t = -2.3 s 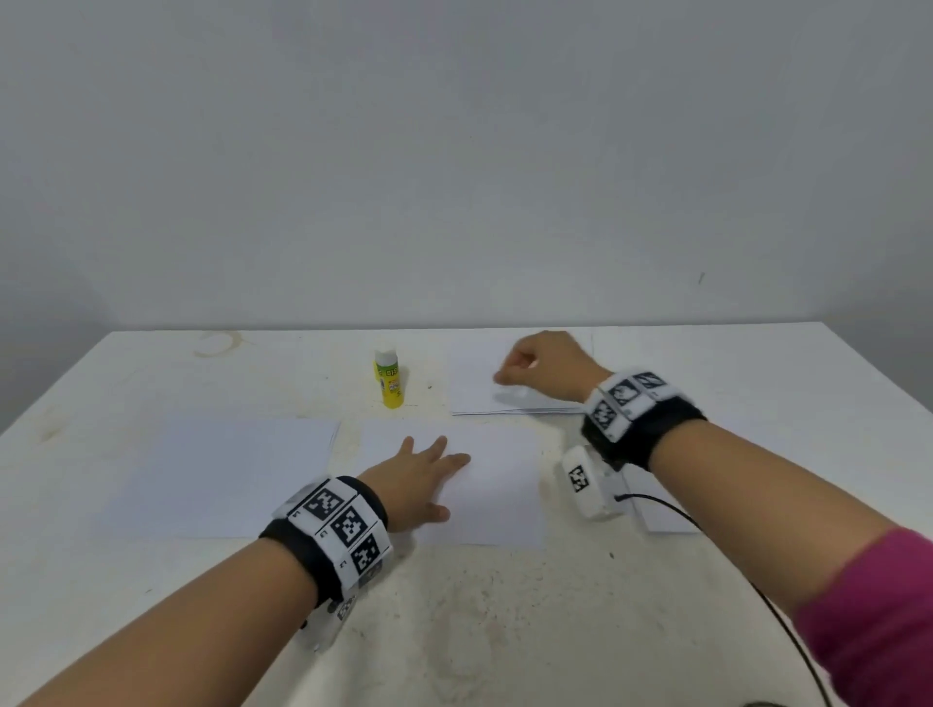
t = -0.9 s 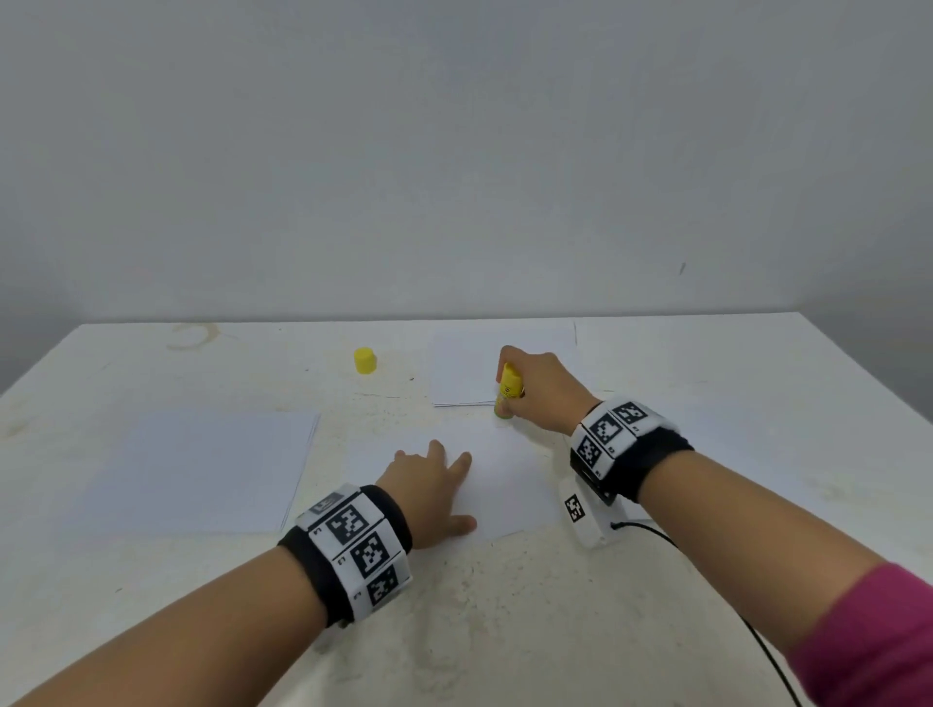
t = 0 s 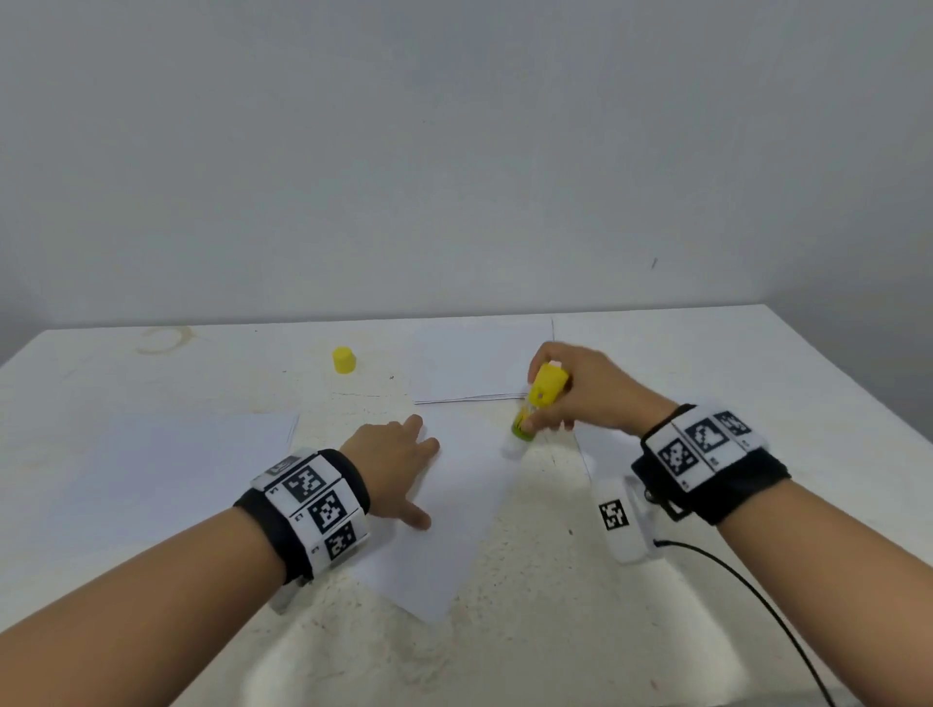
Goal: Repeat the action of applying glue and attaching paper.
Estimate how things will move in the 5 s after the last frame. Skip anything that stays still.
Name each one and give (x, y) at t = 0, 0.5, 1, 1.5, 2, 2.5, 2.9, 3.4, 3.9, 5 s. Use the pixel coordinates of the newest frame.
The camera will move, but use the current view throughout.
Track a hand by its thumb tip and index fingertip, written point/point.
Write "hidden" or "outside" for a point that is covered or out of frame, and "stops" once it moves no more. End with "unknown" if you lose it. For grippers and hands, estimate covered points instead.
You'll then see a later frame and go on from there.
yellow glue stick: (536, 407) (478, 378) (461, 413) (549, 481) (522, 392) (481, 403) (523, 452) (519, 404) (429, 395) (556, 448)
white paper sheet: (434, 503) (457, 518) (469, 518) (468, 512) (432, 503) (427, 512) (431, 510) (426, 536) (453, 528) (456, 524)
left hand: (430, 520)/(427, 447) (436, 517)/(428, 454) (438, 516)/(430, 450) (448, 510)/(440, 438) (439, 503)/(457, 449) (441, 511)/(444, 456) (434, 496)/(477, 443) (446, 516)/(454, 459) (444, 501)/(412, 451) (378, 481)/(410, 437)
right hand: (527, 429)/(534, 390) (470, 385)/(476, 366) (458, 430)/(452, 406) (552, 498)/(538, 478) (514, 400)/(519, 380) (476, 416)/(475, 393) (520, 468)/(510, 442) (509, 412)/(512, 390) (424, 408)/(423, 383) (558, 469)/(548, 444)

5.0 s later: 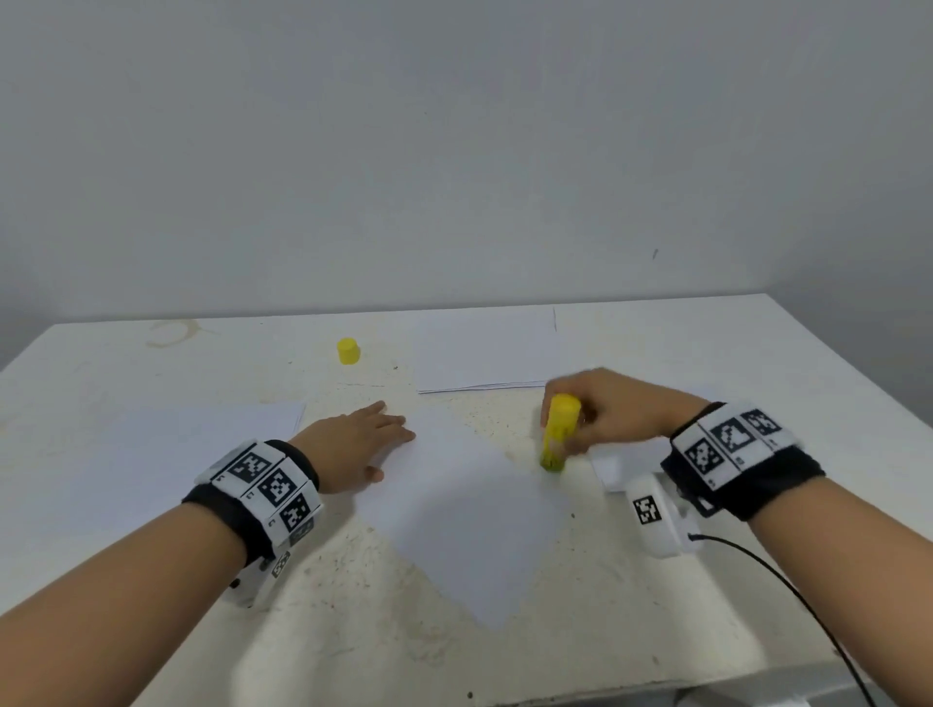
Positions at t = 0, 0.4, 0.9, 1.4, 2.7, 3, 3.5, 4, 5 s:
yellow glue stick: (558, 433) (465, 355) (346, 360) stops
white paper sheet: (461, 506) (453, 475) (444, 462) (444, 462) (444, 462) hidden hidden hidden hidden
white paper sheet: (678, 437) (678, 437) (678, 437) (678, 437) (556, 405) (474, 447) (471, 451) (472, 455) (470, 460)
left hand: (383, 468)/(415, 425) (387, 493)/(384, 426) (399, 491)/(376, 435) (385, 496)/(375, 431) (408, 514)/(386, 425) (407, 513)/(386, 425) (406, 510)/(388, 425) (406, 510)/(386, 426) (399, 522)/(347, 420)
right hand: (560, 453)/(550, 430) (460, 342)/(449, 357) (345, 367)/(351, 344) (365, 386)/(375, 350) (555, 407)/(555, 374) (420, 449)/(445, 424) (409, 452)/(444, 417) (408, 464)/(445, 425) (397, 469)/(423, 442)

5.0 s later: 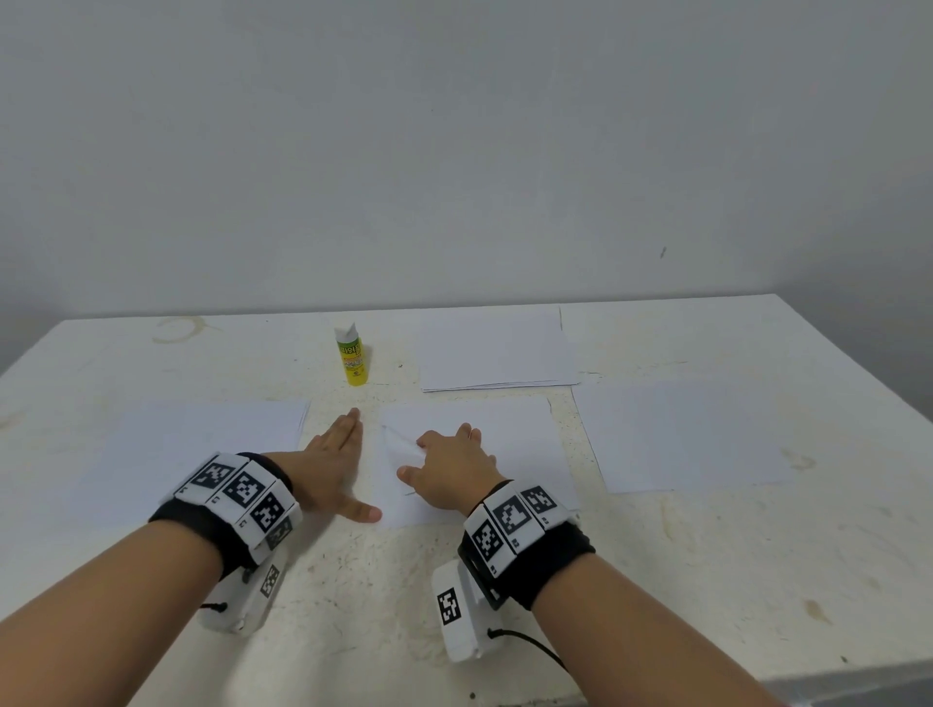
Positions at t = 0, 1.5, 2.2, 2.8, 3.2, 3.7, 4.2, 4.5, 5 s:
white paper sheet: (474, 459) (473, 456) (459, 474) (459, 508) (466, 503) (469, 503) (474, 466) (470, 463) (463, 458)
left hand: (403, 521)/(351, 418) (395, 522)/(386, 416) (417, 472)/(363, 448) (406, 513)/(416, 456) (405, 525)/(399, 419) (403, 523)/(400, 421) (400, 494)/(390, 461) (393, 508)/(380, 416) (392, 512)/(380, 419)
right hand: (401, 467)/(427, 440) (408, 490)/(404, 410) (508, 493)/(530, 413) (446, 496)/(443, 435) (435, 481)/(412, 418) (466, 469)/(487, 413) (401, 474)/(411, 432) (394, 487)/(398, 417) (493, 451)/(509, 388)

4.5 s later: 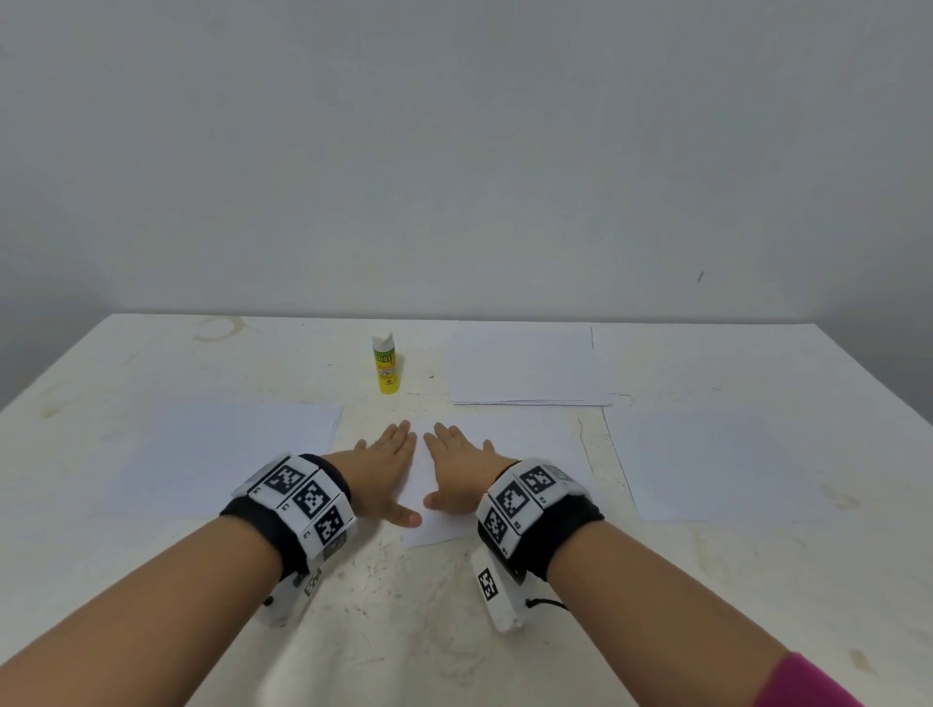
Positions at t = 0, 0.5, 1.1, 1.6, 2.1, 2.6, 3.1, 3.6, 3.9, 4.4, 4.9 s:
white paper sheet: (499, 478) (492, 473) (489, 525) (492, 510) (498, 509) (488, 490) (491, 490) (495, 485) (520, 399) (532, 349) (524, 362)
left hand: (421, 519)/(411, 426) (420, 523)/(411, 429) (456, 494)/(458, 468) (447, 530)/(434, 426) (454, 478)/(412, 456) (429, 535)/(412, 429) (416, 560)/(410, 427) (425, 552)/(412, 426) (435, 535)/(407, 427) (422, 539)/(405, 427) (430, 529)/(410, 430)
right hand: (423, 498)/(429, 428) (523, 468)/(540, 405) (495, 478)/(502, 450) (459, 488)/(462, 427) (498, 475)/(512, 423) (467, 484)/(454, 434) (554, 539)/(564, 419) (555, 498)/(548, 471) (593, 399)/(577, 374) (600, 350)/(579, 336) (585, 372)/(569, 360)

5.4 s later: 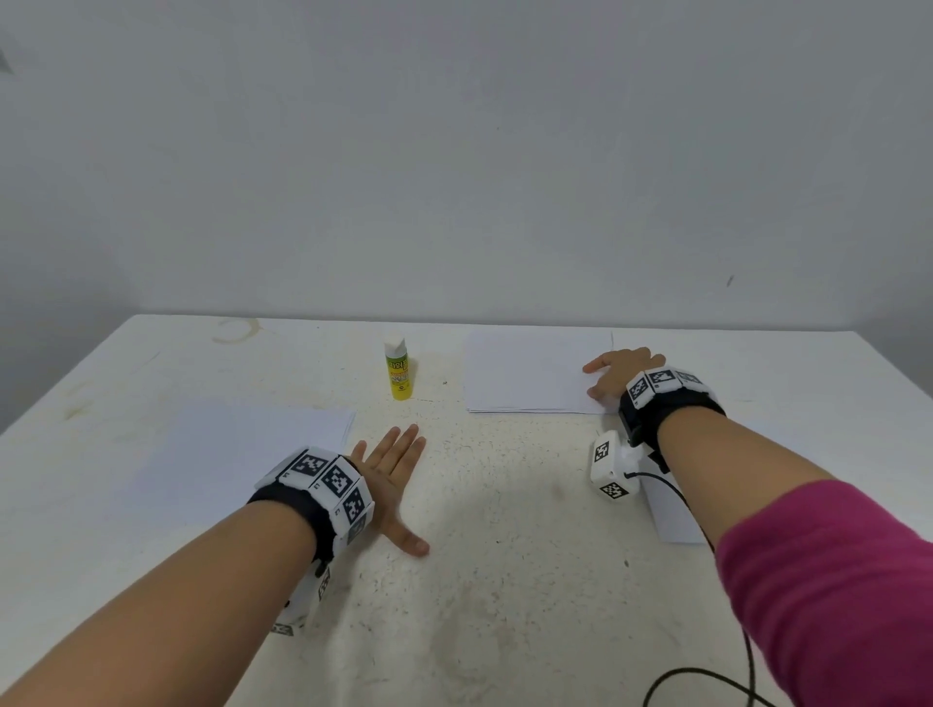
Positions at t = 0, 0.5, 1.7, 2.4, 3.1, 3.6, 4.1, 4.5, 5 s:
yellow glue stick: (398, 369) (398, 369) (398, 369) (398, 369) (398, 369) (398, 369) (397, 372) (497, 375) (543, 406)
white paper sheet: (236, 461) (236, 461) (236, 461) (276, 461) (455, 487) (462, 490) (463, 490) (463, 490) (480, 488)
right hand: (593, 388)/(587, 372) (618, 433)/(655, 398) (600, 571)/(655, 446) (601, 571)/(652, 444) (607, 478)/(654, 469) (444, 393)/(456, 378) (391, 379)/(407, 367) (492, 392)/(487, 368) (531, 424)/(536, 401)

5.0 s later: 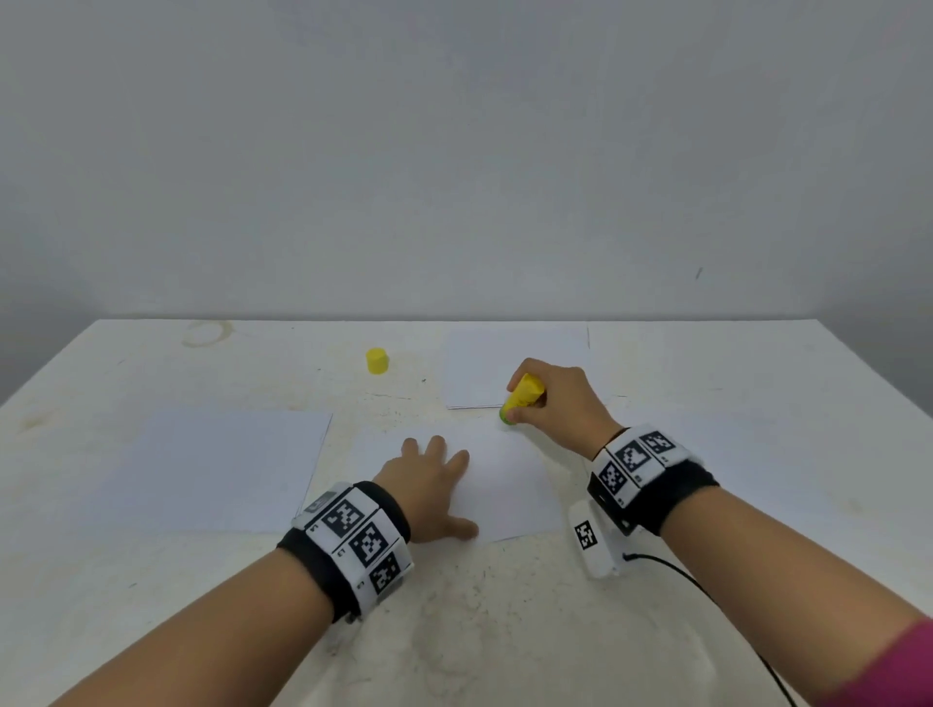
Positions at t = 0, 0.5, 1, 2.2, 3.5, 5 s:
yellow glue stick: (520, 399) (553, 457) (566, 421) (491, 421) (535, 402) (504, 402)
white paper sheet: (459, 483) (457, 489) (443, 519) (492, 519) (472, 502) (473, 547)
left hand: (475, 531)/(461, 458) (428, 481)/(465, 445) (438, 540)/(432, 452) (460, 530)/(457, 457) (470, 516)/(500, 463) (458, 511)/(451, 455)
right hand: (509, 417)/(513, 394) (540, 478)/(539, 453) (553, 435)/(563, 400) (487, 434)/(482, 408) (529, 408)/(530, 387) (496, 405)/(501, 385)

